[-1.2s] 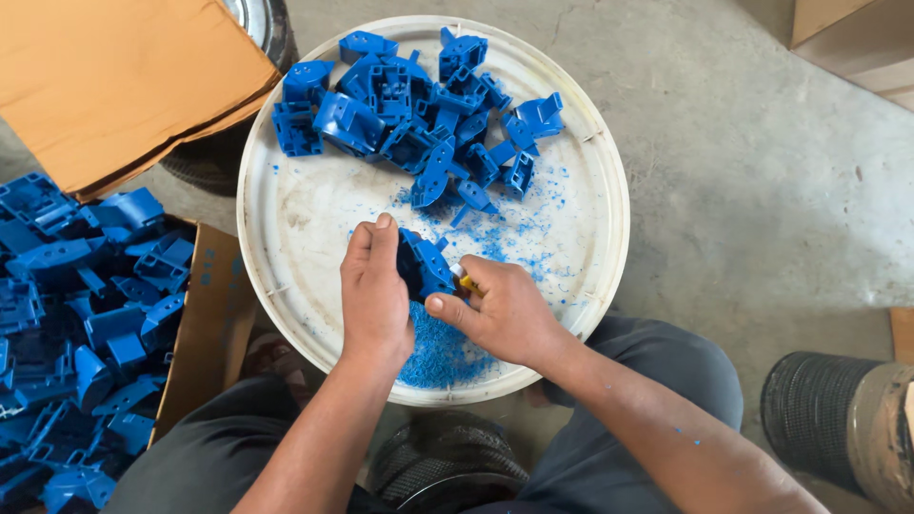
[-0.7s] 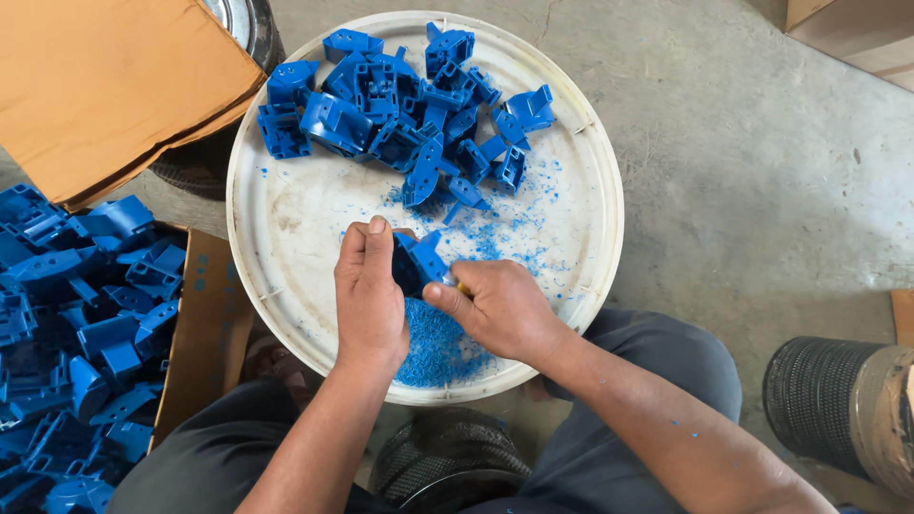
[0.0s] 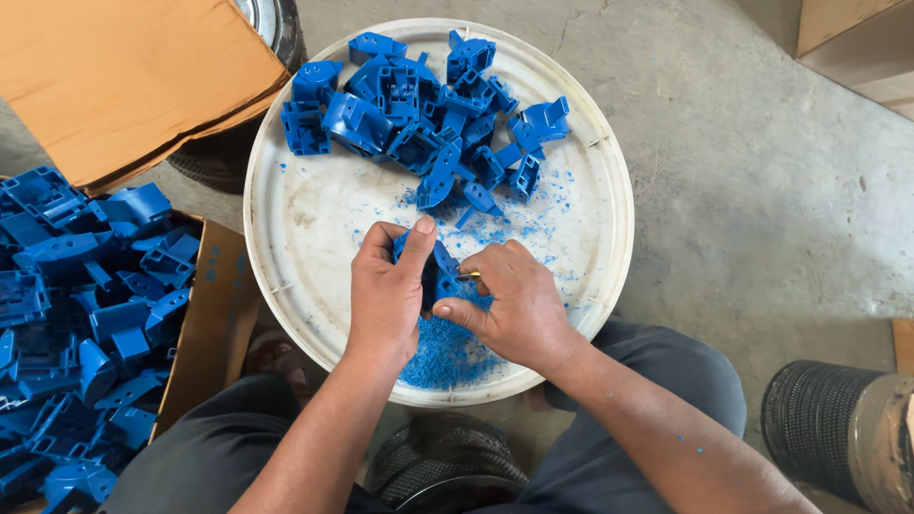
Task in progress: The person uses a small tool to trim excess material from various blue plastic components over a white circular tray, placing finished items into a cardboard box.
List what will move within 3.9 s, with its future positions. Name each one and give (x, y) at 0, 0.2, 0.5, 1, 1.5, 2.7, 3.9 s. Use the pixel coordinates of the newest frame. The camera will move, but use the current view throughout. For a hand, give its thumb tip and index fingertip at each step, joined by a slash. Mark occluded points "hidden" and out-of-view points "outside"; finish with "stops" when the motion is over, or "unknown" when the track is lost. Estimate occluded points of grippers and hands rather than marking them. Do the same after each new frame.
yellow utility knife: (471, 276) (470, 279) (470, 279) (469, 281) (477, 304) (479, 295) (486, 274)
right hand: (435, 316)/(465, 275) (436, 314)/(469, 280) (436, 313)/(470, 280) (433, 318)/(468, 280) (439, 320)/(490, 315) (441, 322)/(482, 299) (455, 306)/(473, 282)

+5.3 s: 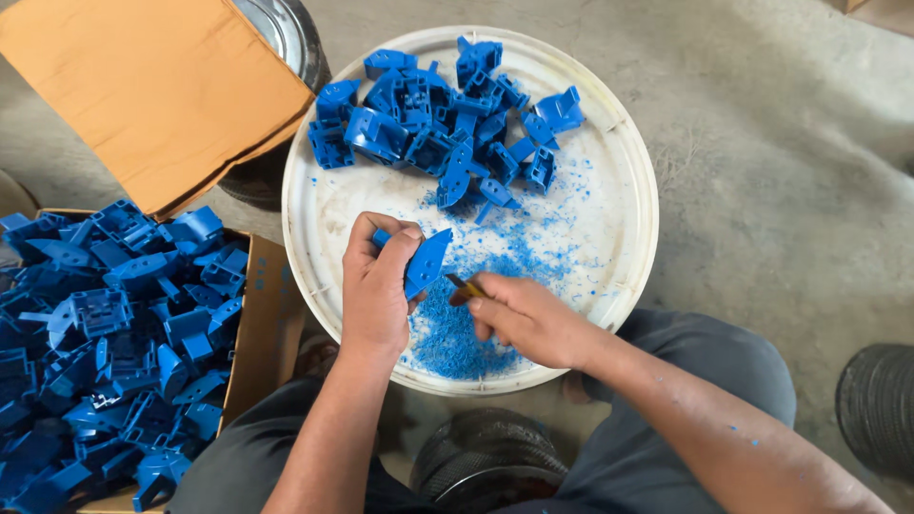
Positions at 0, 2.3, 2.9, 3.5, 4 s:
blue plastic component: (421, 261) (408, 263) (437, 278) (442, 282) (444, 273)
yellow utility knife: (470, 290) (467, 300) (451, 318) (458, 316) (457, 310)
left hand: (411, 233)/(403, 239) (391, 239)/(389, 239) (430, 251)/(419, 250) (436, 255)/(425, 254) (434, 247)/(430, 237)
right hand: (471, 302)/(464, 312) (476, 319)/(453, 310) (462, 339)/(444, 322) (463, 336)/(454, 321) (465, 329)/(464, 323)

